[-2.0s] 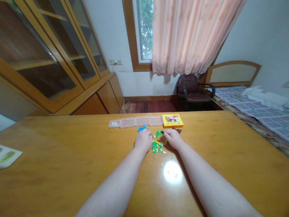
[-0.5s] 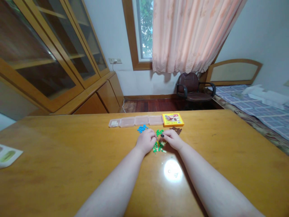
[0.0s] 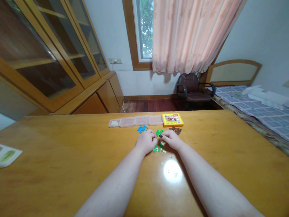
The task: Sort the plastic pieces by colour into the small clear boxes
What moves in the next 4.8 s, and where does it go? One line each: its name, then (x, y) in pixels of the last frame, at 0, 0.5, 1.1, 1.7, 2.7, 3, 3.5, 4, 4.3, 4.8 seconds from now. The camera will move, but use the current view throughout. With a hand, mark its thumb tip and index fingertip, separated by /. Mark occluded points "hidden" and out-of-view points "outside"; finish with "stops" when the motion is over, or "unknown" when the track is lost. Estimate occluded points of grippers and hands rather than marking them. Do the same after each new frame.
green plastic pieces: (159, 142) (159, 136) (159, 137) (159, 137) (159, 137) (159, 141) stops
left hand: (155, 138)/(157, 141) (156, 138)/(157, 141) (155, 136)/(155, 142) (155, 135)/(155, 140) (154, 132)/(152, 140) (157, 136)/(154, 142) (155, 134)/(154, 139) (151, 131)/(149, 138) stops
right hand: (160, 136)/(161, 143) (162, 130)/(163, 139) (163, 130)/(163, 138) (162, 131)/(162, 139) (159, 137)/(160, 143) (159, 136)/(160, 144) (159, 136)/(159, 144) (158, 137)/(158, 144) (159, 134)/(158, 140) (157, 137)/(156, 142)

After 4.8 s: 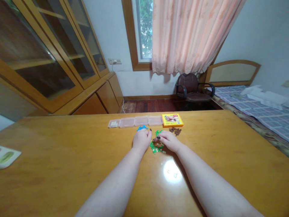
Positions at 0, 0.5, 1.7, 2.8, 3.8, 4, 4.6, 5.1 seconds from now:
green plastic pieces: (157, 142) (157, 145) (157, 144) (158, 135) (158, 135) (158, 135) (158, 135) (158, 132)
left hand: (150, 130)/(150, 138) (150, 130)/(151, 138) (150, 130)/(151, 137) (153, 132)/(152, 137) (152, 131)/(152, 138) (151, 131)/(150, 137) (154, 133)/(153, 138) (157, 137)/(155, 142)
right hand: (157, 137)/(156, 142) (154, 142)/(155, 147) (154, 145)/(156, 151) (162, 130)/(160, 135) (165, 128)/(164, 135) (165, 128)/(165, 135) (165, 128)/(165, 136) (163, 129)/(162, 135)

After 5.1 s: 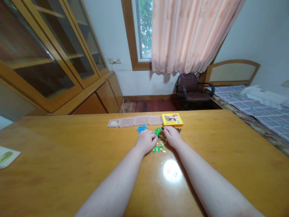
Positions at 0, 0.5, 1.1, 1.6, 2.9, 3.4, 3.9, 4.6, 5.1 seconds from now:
left hand: (157, 137)/(155, 142) (155, 135)/(154, 140) (158, 138)/(159, 139) (157, 137)/(158, 139) (153, 139)/(157, 144) (153, 138)/(156, 142) (152, 138)/(158, 134) (149, 134)/(154, 134) (151, 136)/(156, 135)
right hand: (163, 128)/(162, 135) (164, 129)/(163, 137) (163, 128)/(163, 133) (166, 126)/(165, 132) (162, 130)/(161, 138) (159, 136)/(160, 145) (159, 134)/(160, 142) (158, 134)/(157, 140) (160, 132)/(159, 138)

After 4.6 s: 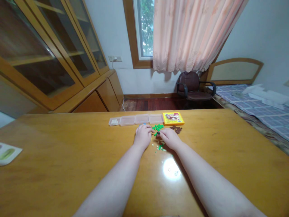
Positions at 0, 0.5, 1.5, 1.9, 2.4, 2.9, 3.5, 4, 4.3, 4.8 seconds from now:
left hand: (149, 132)/(154, 133) (152, 135)/(156, 133) (151, 134)/(155, 133) (155, 138)/(159, 142) (153, 136)/(157, 138) (152, 135)/(157, 133) (158, 141)/(162, 146) (157, 140)/(160, 146) (156, 139)/(160, 143) (155, 138)/(157, 142)
right hand: (158, 133)/(158, 138) (160, 131)/(159, 136) (163, 127)/(162, 133) (160, 134)/(163, 144) (157, 136)/(160, 144) (161, 131)/(163, 141) (160, 132)/(163, 142) (159, 133)/(162, 143) (158, 136)/(162, 146) (158, 135)/(163, 145)

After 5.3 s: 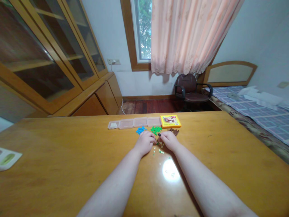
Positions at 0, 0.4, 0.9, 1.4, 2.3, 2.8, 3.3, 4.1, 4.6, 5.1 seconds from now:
left hand: (153, 140)/(157, 144) (152, 140)/(155, 144) (152, 139)/(156, 140) (151, 140)/(155, 140) (149, 150)/(153, 150) (155, 164)/(158, 155) (156, 165)/(158, 155) (154, 152)/(154, 141) (150, 153)/(153, 144) (149, 154)/(154, 147)
right hand: (159, 134)/(159, 142) (158, 136)/(158, 143) (158, 137)/(159, 144) (156, 138)/(155, 143) (161, 137)/(162, 143) (171, 168)/(168, 155) (172, 163)/(171, 154) (158, 155)/(158, 146) (157, 157)/(155, 152) (158, 157)/(156, 148)

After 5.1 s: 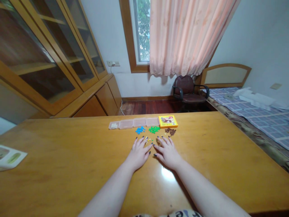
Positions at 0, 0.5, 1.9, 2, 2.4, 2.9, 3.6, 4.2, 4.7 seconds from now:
left hand: (148, 152)/(152, 145) (147, 148)/(150, 143) (146, 147)/(149, 140) (149, 149)/(152, 140) (156, 148)/(157, 138) (152, 148)/(151, 137) (155, 149)/(155, 139) (155, 149)/(156, 139) (153, 145)/(153, 136)
right hand: (156, 155)/(154, 147) (156, 150)/(155, 142) (159, 143)/(157, 142) (158, 146)/(155, 145) (158, 141)/(155, 134) (161, 141)/(157, 138) (167, 132)/(163, 131) (162, 134)/(159, 135) (160, 142)/(155, 140)

